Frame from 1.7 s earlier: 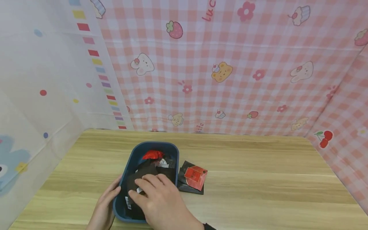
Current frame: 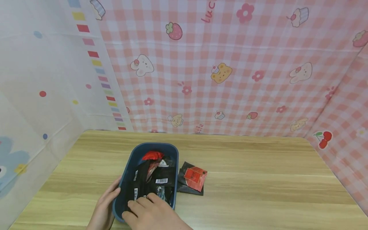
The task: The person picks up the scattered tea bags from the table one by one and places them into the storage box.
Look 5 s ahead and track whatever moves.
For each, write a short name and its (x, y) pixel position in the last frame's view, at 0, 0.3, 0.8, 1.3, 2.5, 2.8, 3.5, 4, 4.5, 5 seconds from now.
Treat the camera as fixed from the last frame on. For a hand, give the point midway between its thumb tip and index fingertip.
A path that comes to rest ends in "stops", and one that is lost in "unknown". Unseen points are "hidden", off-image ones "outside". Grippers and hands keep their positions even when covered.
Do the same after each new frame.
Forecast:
red and black tea bag: (193, 176) (193, 176) (183, 173) (187, 175) (184, 157) (169, 159) (139, 189) (138, 189) (133, 195) (133, 195)
right hand: (126, 217) (154, 183) (184, 169) (185, 175) (188, 160) (175, 159) (138, 192) (136, 199) (142, 189) (174, 164)

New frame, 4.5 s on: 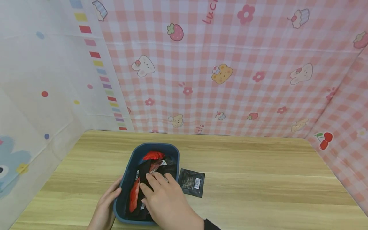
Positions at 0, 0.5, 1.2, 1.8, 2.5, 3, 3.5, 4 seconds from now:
black and white tea bag: (192, 183) (192, 183) (190, 183) (191, 179) (190, 160) (166, 166) (129, 199) (126, 196)
right hand: (142, 189) (174, 164) (194, 177) (195, 172) (194, 157) (175, 161) (133, 199) (131, 201)

